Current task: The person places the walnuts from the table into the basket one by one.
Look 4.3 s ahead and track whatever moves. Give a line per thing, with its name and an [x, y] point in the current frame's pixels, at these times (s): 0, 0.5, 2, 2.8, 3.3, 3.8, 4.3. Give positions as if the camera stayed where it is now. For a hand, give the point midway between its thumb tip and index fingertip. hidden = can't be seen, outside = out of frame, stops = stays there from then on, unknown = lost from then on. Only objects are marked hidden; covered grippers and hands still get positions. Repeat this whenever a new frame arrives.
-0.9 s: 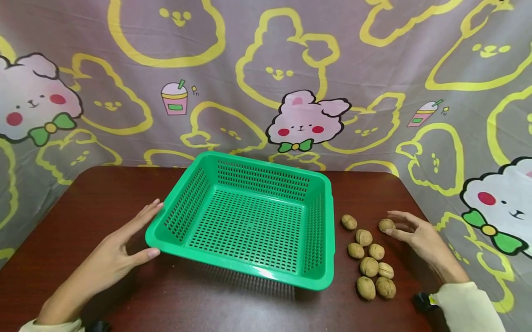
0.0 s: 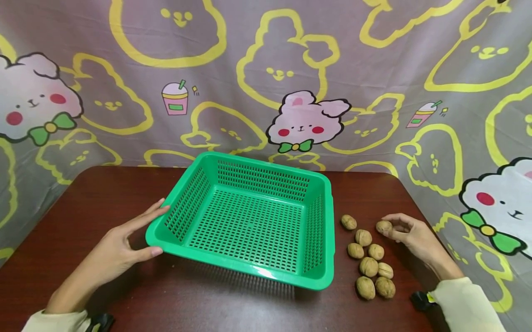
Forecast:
brown walnut: [383, 227] [370, 209] [202, 217] [199, 230] stops
right hand: [385, 227] [370, 209] [200, 219] [194, 233] [209, 207] [309, 192] [379, 231]

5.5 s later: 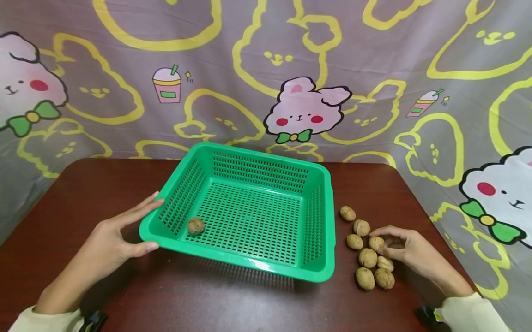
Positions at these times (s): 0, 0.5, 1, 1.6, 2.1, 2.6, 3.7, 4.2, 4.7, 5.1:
small tan walnut: [377, 243] [372, 212] [322, 188] [255, 174] [217, 183] [205, 197] [198, 205] stops
right hand: [374, 242] [370, 212] [321, 188] [255, 175] [215, 182] [201, 196] [200, 204] [232, 180] [307, 183] [363, 211]

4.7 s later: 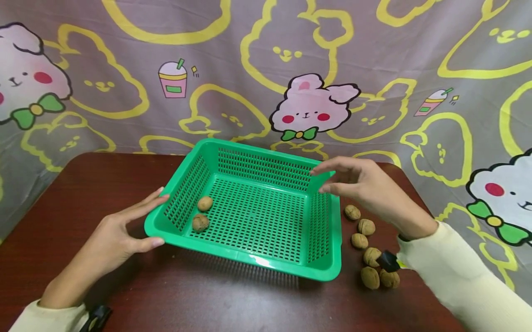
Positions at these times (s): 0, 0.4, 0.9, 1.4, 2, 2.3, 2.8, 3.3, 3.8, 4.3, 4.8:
pale walnut: hidden [390, 263] [390, 263] [390, 263] [389, 262] [390, 257] [384, 211] [329, 174] [262, 158] [222, 175] [214, 182]
right hand: [315, 181] [371, 211] [401, 250] [394, 259] [390, 262] [390, 255] [384, 210] [327, 172] [260, 157] [219, 175] [211, 181]

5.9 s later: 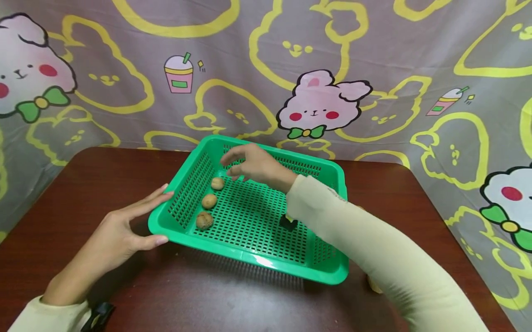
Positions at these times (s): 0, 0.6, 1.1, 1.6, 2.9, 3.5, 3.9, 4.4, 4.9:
round brown walnut: [397, 279] [397, 279] [397, 279] [397, 277] [387, 222] [296, 174] [253, 176] [229, 194] [230, 219]
right hand: [224, 168] [336, 200] [402, 246] [401, 270] [389, 220] [296, 171] [252, 175] [226, 194] [227, 219]

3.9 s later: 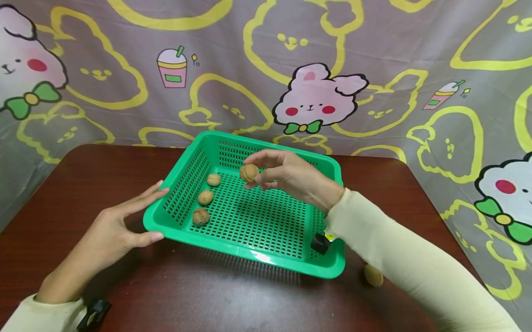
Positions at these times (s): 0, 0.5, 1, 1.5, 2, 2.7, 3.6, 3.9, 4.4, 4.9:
round brown walnut: [249, 172] [225, 190] [227, 215] stops
right hand: [248, 171] [222, 190] [224, 216] [222, 220] [223, 218] [253, 184] [395, 238] [393, 252] [383, 256] [374, 256]

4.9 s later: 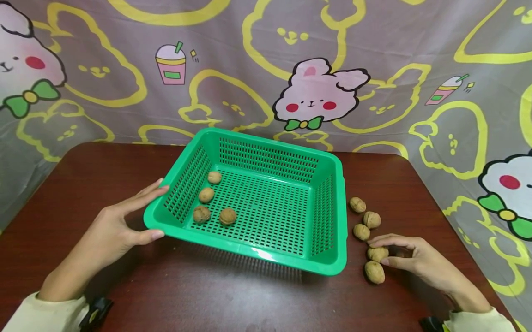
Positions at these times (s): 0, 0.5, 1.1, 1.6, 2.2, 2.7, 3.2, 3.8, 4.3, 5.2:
oval tan walnut: [378, 253] [387, 246] [363, 203] [296, 171] [234, 164] [231, 190] [231, 196] stops
right hand: [376, 253] [384, 243] [361, 199] [296, 166] [232, 160] [225, 187] [223, 195] [236, 179] [322, 181] [391, 246]

